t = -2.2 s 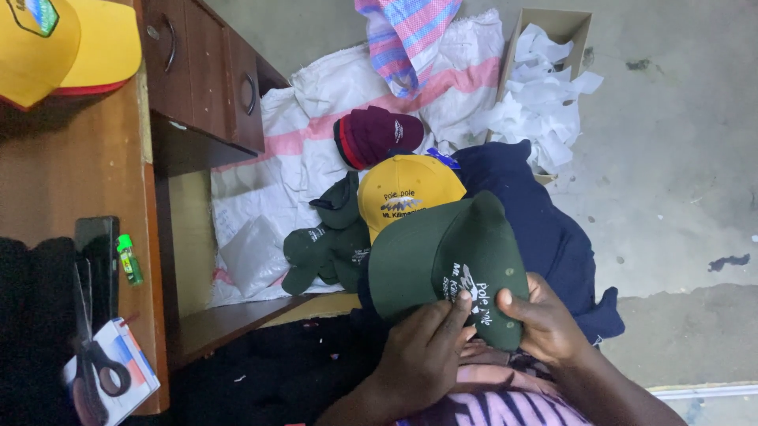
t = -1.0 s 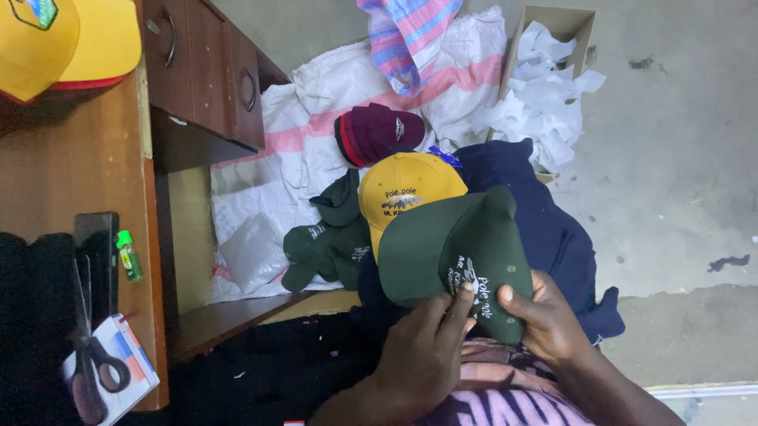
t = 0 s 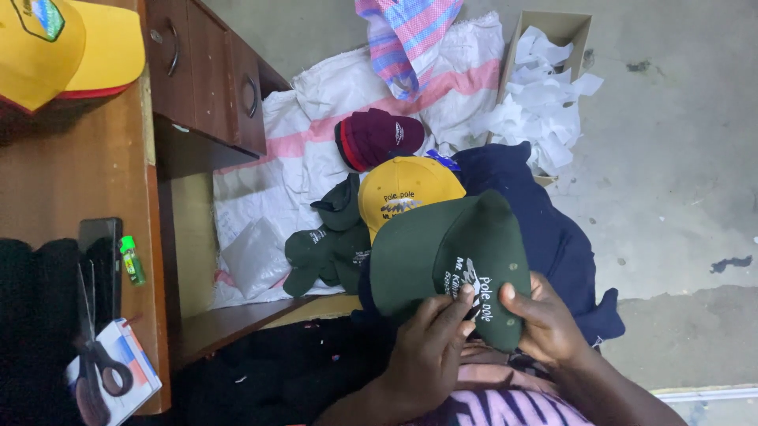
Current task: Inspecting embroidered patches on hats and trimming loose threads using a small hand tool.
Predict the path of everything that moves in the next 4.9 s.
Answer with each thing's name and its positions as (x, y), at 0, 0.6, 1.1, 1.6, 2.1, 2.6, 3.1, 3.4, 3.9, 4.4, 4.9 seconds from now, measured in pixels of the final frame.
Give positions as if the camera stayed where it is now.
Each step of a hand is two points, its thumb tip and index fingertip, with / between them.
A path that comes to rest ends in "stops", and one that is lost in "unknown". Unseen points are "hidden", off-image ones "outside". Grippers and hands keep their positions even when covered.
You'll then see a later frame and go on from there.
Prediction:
dark green embroidered cap: (455, 264) (454, 263) (445, 275) (445, 276) (444, 278) (447, 276) (447, 277) (448, 276) stops
left hand: (459, 332)/(469, 290) (492, 347)/(469, 294) (466, 317)/(462, 282) (456, 323)/(464, 287) (455, 319)/(464, 289) (454, 322)/(462, 286) (456, 315)/(463, 285) (470, 328)/(473, 292) (453, 315)/(462, 286) (453, 314)/(462, 284) (448, 309)/(456, 285)
right hand: (503, 290)/(482, 283) (503, 293)/(483, 284) (496, 295)/(474, 278) (494, 296)/(471, 290) (493, 296)/(471, 292) (496, 296)/(475, 290) (497, 297)/(475, 292) (493, 298)/(474, 292) (496, 297)/(475, 289) (495, 295)/(476, 289) (488, 298)/(471, 290)

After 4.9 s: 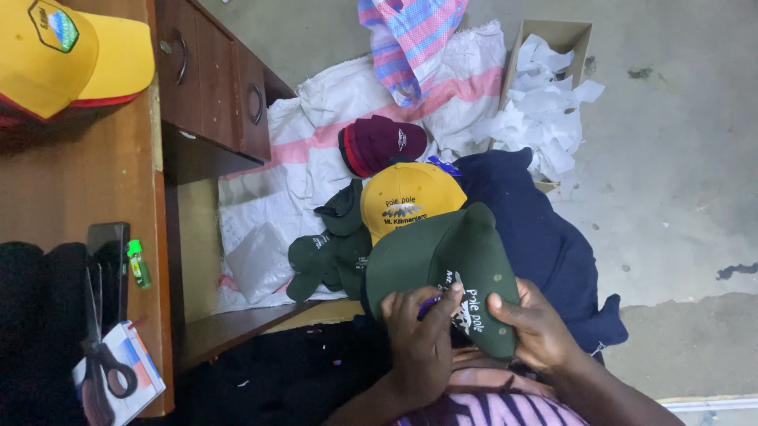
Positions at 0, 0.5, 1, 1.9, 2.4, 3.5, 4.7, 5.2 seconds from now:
dark green embroidered cap: (448, 275) (449, 277) (445, 288) (459, 268) (466, 264) (457, 252) (232, 234) (303, 272)
small purple thread snips: (430, 305) (434, 303) (440, 306) (451, 311) hidden (420, 307) hidden hidden
left hand: (451, 312)/(460, 288) (454, 307)/(462, 286) (479, 328)/(500, 315) (462, 318)/(449, 288) (461, 320)/(458, 296) (436, 320)/(422, 278) (197, 282)/(201, 280) (335, 224)/(335, 206)
right hand: (491, 301)/(475, 294) (491, 303)/(475, 293) (519, 248)/(494, 299) (513, 282)/(491, 262) (519, 291)/(502, 261) (510, 267)/(491, 257) (531, 233)/(498, 240) (475, 254)/(477, 251)

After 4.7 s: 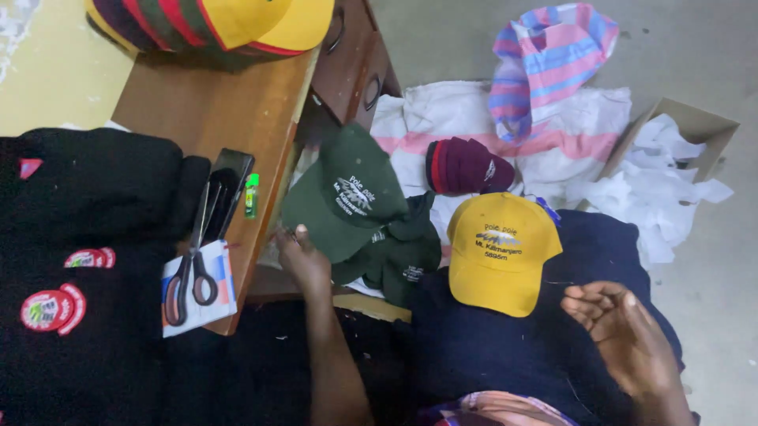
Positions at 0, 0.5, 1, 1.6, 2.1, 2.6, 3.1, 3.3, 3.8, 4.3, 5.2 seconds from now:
dark green embroidered cap: (346, 195) (388, 254) stops
yellow Kilimanjaro cap: (501, 252) (501, 252) (501, 252) (501, 252) (501, 252) (517, 247) (508, 258) (508, 260) (547, 262) (539, 275) (553, 290)
small purple thread snips: hidden hidden hidden (483, 234) (483, 231) (482, 228) (452, 211) (451, 209) (438, 244) (448, 262) (505, 294)
left hand: (298, 226)/(295, 227) (414, 222)/(420, 206) (478, 227)/(479, 207) (488, 245)/(489, 210) (487, 245)/(497, 224) (491, 233)/(486, 205) (469, 216)/(462, 210) (473, 211)/(458, 203) (461, 251)/(464, 252) (471, 267)/(474, 269) (502, 312)/(511, 298)
right hand: (629, 293)/(587, 288) (549, 296)/(550, 294) (523, 263)/(534, 239) (517, 236)/(519, 232) (516, 237)/(520, 234) (522, 241)/(522, 241) (529, 291)/(550, 287) (530, 306)/(535, 306) (623, 297)/(584, 279) (592, 337)/(553, 306) (591, 312)/(552, 301)

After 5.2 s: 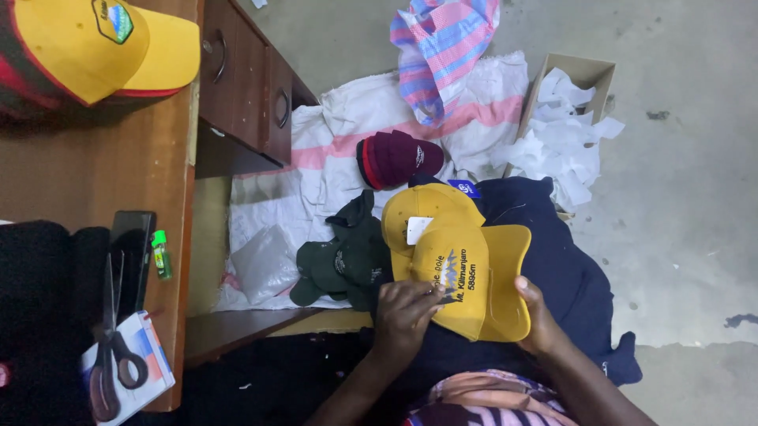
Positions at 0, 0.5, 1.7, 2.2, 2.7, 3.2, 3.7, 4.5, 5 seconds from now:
small purple thread snips: (436, 291) (445, 305) (429, 302) (438, 303) (422, 294) (412, 282) stops
left hand: (437, 309)/(441, 295) (447, 310)/(447, 292) (442, 307)/(448, 295) (440, 314)/(445, 296) (426, 303)/(428, 276) (418, 294)/(424, 272) (423, 297)/(428, 275) (418, 294)/(423, 274) (416, 296)/(424, 276)

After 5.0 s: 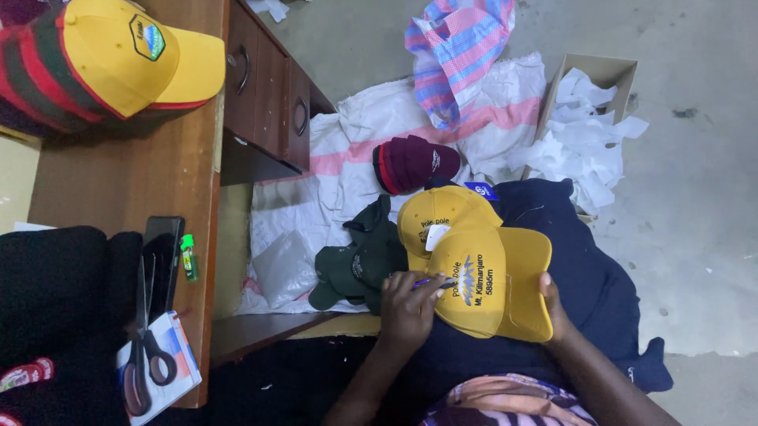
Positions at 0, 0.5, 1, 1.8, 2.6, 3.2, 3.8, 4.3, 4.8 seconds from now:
yellow Kilimanjaro cap: (488, 282) (490, 283) (488, 282) (488, 280) (505, 278) stops
small purple thread snips: (434, 283) (435, 282) (439, 282) (440, 287) hidden hidden (425, 291) (425, 292) (419, 290)
left hand: (435, 295)/(442, 276) (439, 289)/(446, 277) (436, 291)/(442, 274) (438, 297)/(442, 274) (453, 318)/(451, 286) (444, 313)/(448, 285) (425, 304)/(442, 280) (428, 306)/(442, 281) (432, 304)/(445, 283)
right hand: (544, 277)/(515, 272) (549, 271)/(517, 270) (544, 280)/(516, 280) (548, 289)/(506, 239) (557, 305)/(522, 262) (562, 317)/(528, 273) (561, 330)/(530, 287) (565, 344)/(535, 300) (567, 351)/(539, 307)

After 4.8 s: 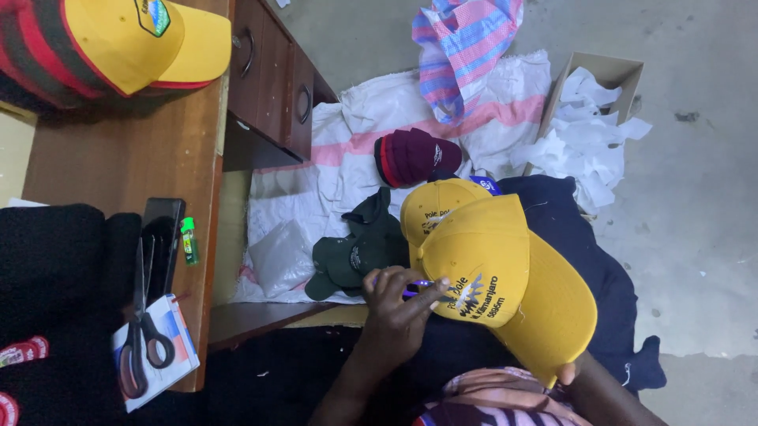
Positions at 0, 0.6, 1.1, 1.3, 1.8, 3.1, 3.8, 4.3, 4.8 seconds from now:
yellow Kilimanjaro cap: (503, 282) (501, 283) (498, 281) (494, 279) (495, 291) (485, 296) (499, 292) (479, 344) (463, 345)
small purple thread snips: (420, 289) (418, 290) (421, 287) (421, 281) (455, 299) hidden (427, 313) (419, 310) (411, 308)
left hand: (433, 304)/(447, 283) (438, 300)/(446, 282) (433, 294)/(443, 280) (436, 297)/(439, 273) (464, 316)/(472, 290) (406, 287)/(387, 251) (443, 317)/(440, 279) (451, 326)/(470, 292) (422, 299)/(427, 296)
right hand: (565, 353)/(537, 309) (566, 356)/(541, 312) (536, 337)/(520, 300) (537, 339)/(522, 302) (550, 315)/(514, 296) (546, 313)/(515, 301) (580, 300)/(544, 288) (511, 326)/(485, 334) (515, 280)/(474, 306)

